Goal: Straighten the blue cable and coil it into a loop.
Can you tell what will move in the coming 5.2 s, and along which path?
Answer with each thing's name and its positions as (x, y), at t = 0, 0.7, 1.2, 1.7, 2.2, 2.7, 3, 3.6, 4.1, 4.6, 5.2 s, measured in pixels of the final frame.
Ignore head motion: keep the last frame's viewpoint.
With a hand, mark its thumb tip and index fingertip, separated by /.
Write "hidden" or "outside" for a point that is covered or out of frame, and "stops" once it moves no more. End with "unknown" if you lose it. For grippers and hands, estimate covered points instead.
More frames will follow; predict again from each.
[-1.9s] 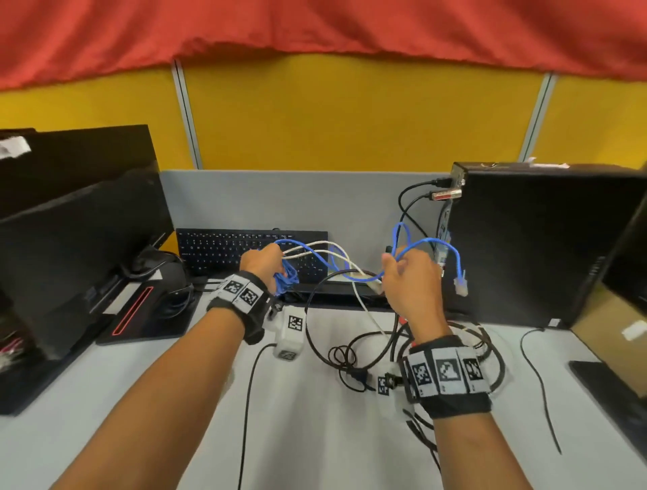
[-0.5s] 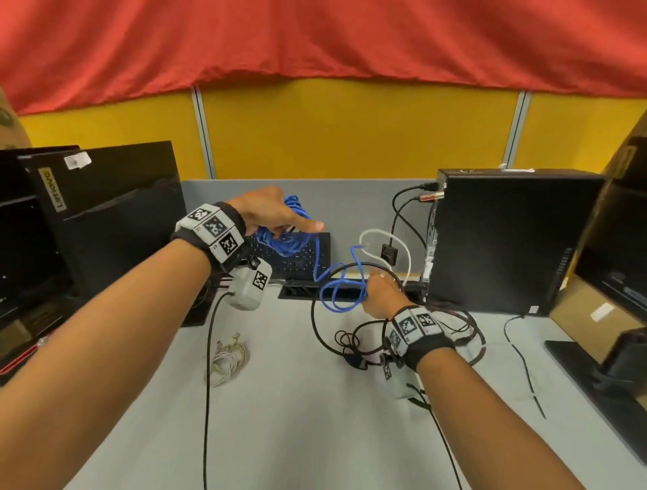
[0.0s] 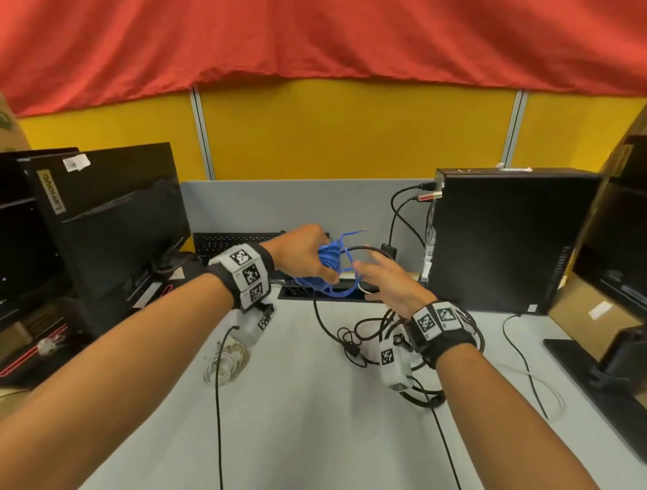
blue ethernet cable: (331, 259) (303, 265) (289, 234) (289, 231) (251, 210) (285, 250) (265, 282) (280, 272) (283, 258) (299, 277) (222, 223)
black cable with plug: (354, 333) (362, 329) (369, 331) (350, 345) stops
long white cable: (362, 286) (372, 291) (378, 294) (377, 287) (375, 274) stops
left hand: (337, 279)/(320, 274) (306, 240)/(293, 249) (297, 207)/(284, 218) (288, 193)/(278, 208) (235, 187)/(225, 192) (296, 253)/(278, 272) (289, 265)/(262, 280) (299, 255)/(288, 260) (306, 227)/(277, 243) (314, 234)/(299, 251) (207, 199)/(204, 211)
right hand: (351, 263)/(356, 251) (365, 298)/(363, 306) (379, 269)/(371, 262) (336, 273)/(337, 250) (320, 241)/(316, 233) (276, 287)/(282, 284) (318, 244)/(329, 270) (290, 259)/(295, 242) (299, 283)/(300, 285) (327, 243)/(363, 198) (396, 239)/(395, 269)

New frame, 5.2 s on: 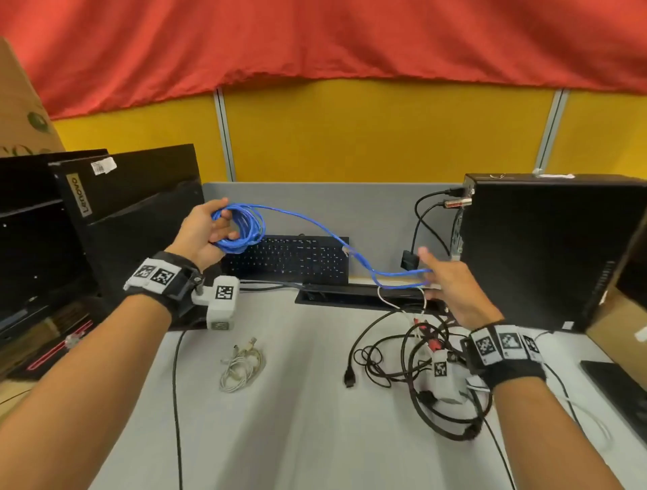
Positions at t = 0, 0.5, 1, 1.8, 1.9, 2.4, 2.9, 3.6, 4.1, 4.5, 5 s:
blue ethernet cable: (243, 228) (256, 259) (317, 248) (278, 205) (267, 201) (305, 248) (307, 271) (314, 253) (321, 264) (332, 270) (330, 270)
left hand: (228, 203)/(225, 215) (241, 239)/(241, 244) (316, 214)/(308, 228) (257, 173)/(254, 191) (244, 172)/(244, 189) (285, 228)/(286, 245) (294, 244)/(293, 259) (290, 226)/(292, 242) (304, 236)/(303, 254) (318, 242)/(318, 259) (314, 243)/(319, 260)
right hand: (421, 249)/(420, 280) (453, 260)/(451, 248) (355, 245)/(357, 221) (345, 301)/(340, 307) (346, 307)/(341, 314) (361, 288)/(368, 295) (304, 323)/(303, 319) (308, 278)/(305, 270) (328, 290)/(334, 301) (336, 288)/(325, 288) (342, 297)/(340, 301)

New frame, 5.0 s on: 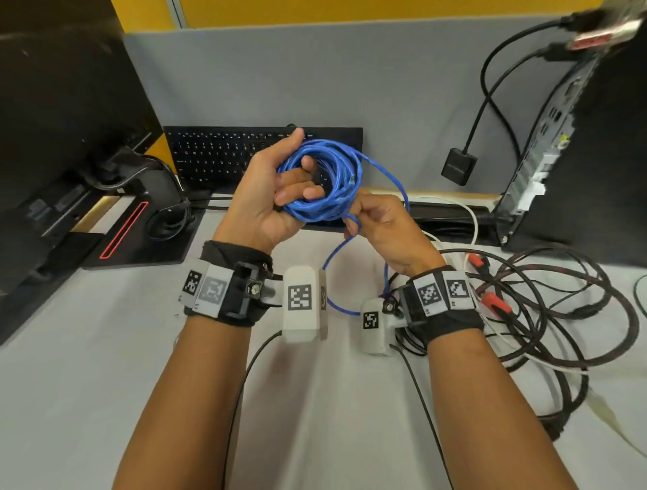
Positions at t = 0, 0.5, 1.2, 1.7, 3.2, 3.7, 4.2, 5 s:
blue ethernet cable: (332, 182) (341, 177) (332, 178) (332, 193) (279, 162) (290, 161) (294, 158) (319, 143)
left hand: (302, 132)/(310, 164) (307, 137)/(333, 157) (313, 139)/(322, 166) (328, 141)/(333, 175) (271, 131)/(275, 149) (280, 131)/(286, 151) (295, 136)/(290, 150) (328, 134)/(326, 149)
right hand: (351, 224)/(347, 232) (356, 205)/(345, 203) (343, 215)/(346, 225) (336, 170)/(337, 166) (403, 203)/(409, 175) (345, 169)/(334, 181) (362, 146)/(343, 153) (332, 175)/(324, 175)

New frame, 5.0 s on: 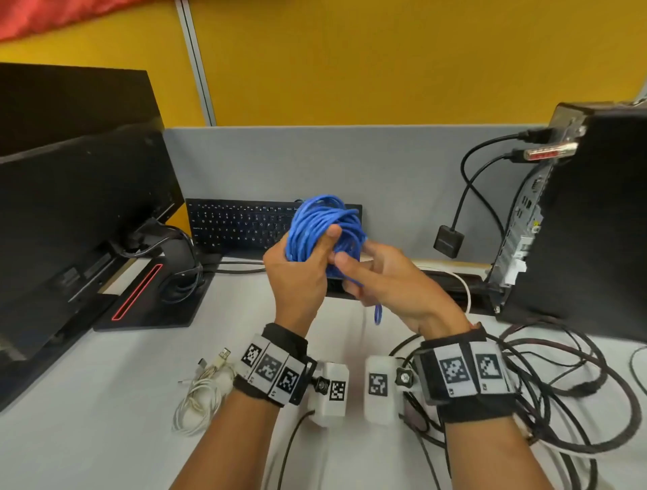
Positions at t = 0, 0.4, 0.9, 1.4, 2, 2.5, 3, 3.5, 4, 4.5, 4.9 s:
blue ethernet cable: (323, 228) (286, 231) (327, 234) (346, 224) (348, 288) (318, 258) (334, 253) (335, 279) (323, 246) (283, 230) (236, 228)
left hand: (331, 223)/(329, 234) (267, 210)/(276, 222) (319, 213)/(325, 227) (332, 217)/(355, 249) (355, 263)/(362, 252) (323, 220)/(320, 223) (323, 213)/(338, 230) (358, 276)/(355, 261) (296, 206)/(330, 210) (257, 197)/(283, 197) (220, 194)/(219, 198)
right hand: (334, 256)/(327, 254) (334, 258)/(327, 276) (341, 269)/(331, 266) (360, 231)/(357, 235) (357, 270)/(356, 268) (358, 243)/(359, 255) (395, 238)/(392, 242) (416, 227)/(434, 233) (401, 263)/(399, 280) (371, 255)/(369, 250) (360, 300)/(343, 256)

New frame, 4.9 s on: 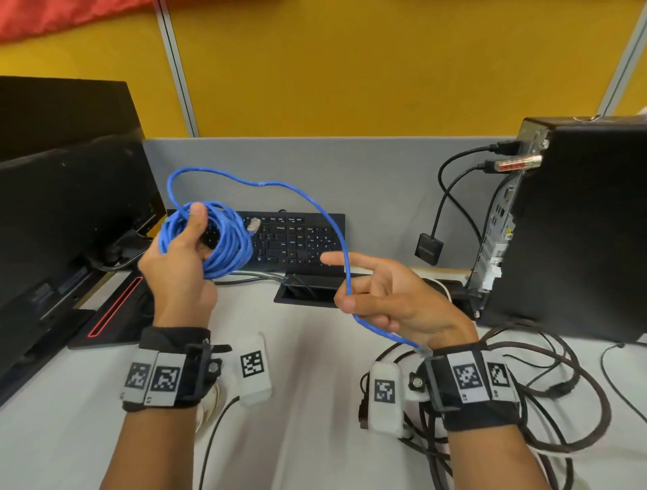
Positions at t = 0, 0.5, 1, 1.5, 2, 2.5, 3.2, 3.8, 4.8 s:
blue ethernet cable: (216, 240) (260, 248) (332, 258) (336, 272) (338, 283) (304, 254) (308, 253) (290, 251) (302, 268)
left hand: (200, 207)/(199, 210) (239, 215)/(261, 216) (313, 223)/(338, 229) (330, 242)/(341, 240) (338, 250)/(344, 254) (316, 230)/(317, 229) (315, 229)/(314, 226) (284, 223)/(284, 221) (317, 250)/(315, 234)
right hand: (342, 309)/(325, 266) (350, 277)/(355, 269) (385, 241)/(386, 239) (370, 259)/(363, 255) (357, 269)/(359, 279) (303, 279)/(310, 265) (327, 266)/(330, 268) (434, 208)/(421, 213) (349, 295)/(338, 274)

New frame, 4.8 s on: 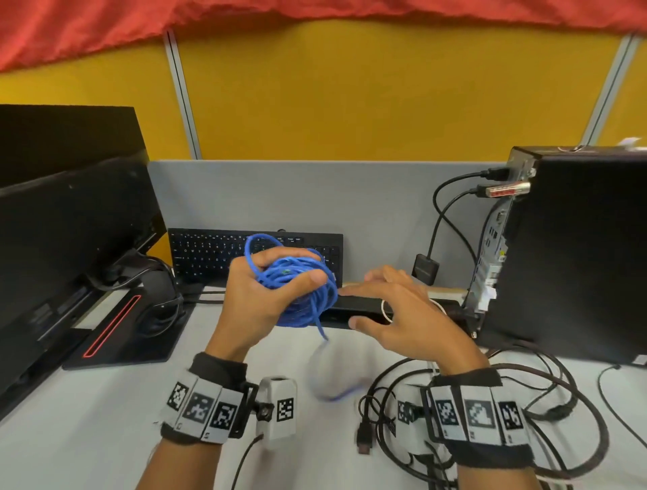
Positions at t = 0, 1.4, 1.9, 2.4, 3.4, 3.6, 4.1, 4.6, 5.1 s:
blue ethernet cable: (301, 291) (309, 292) (325, 282) (297, 271) (319, 273) (342, 279) (353, 274) (337, 324) (352, 343)
left hand: (316, 273)/(314, 257) (317, 275)/(328, 255) (330, 270)/(324, 253) (288, 252)/(283, 238) (312, 245)/(303, 268) (338, 253)/(333, 271) (350, 260)/(352, 273) (352, 337)/(347, 298) (349, 331)/(350, 303)
right hand: (347, 316)/(336, 295) (314, 323)/(318, 294) (333, 282)/(346, 286) (349, 270)/(361, 285) (413, 248)/(390, 254) (413, 266)/(385, 249) (361, 278)/(373, 279) (339, 315)/(344, 310) (352, 325)/(365, 333)

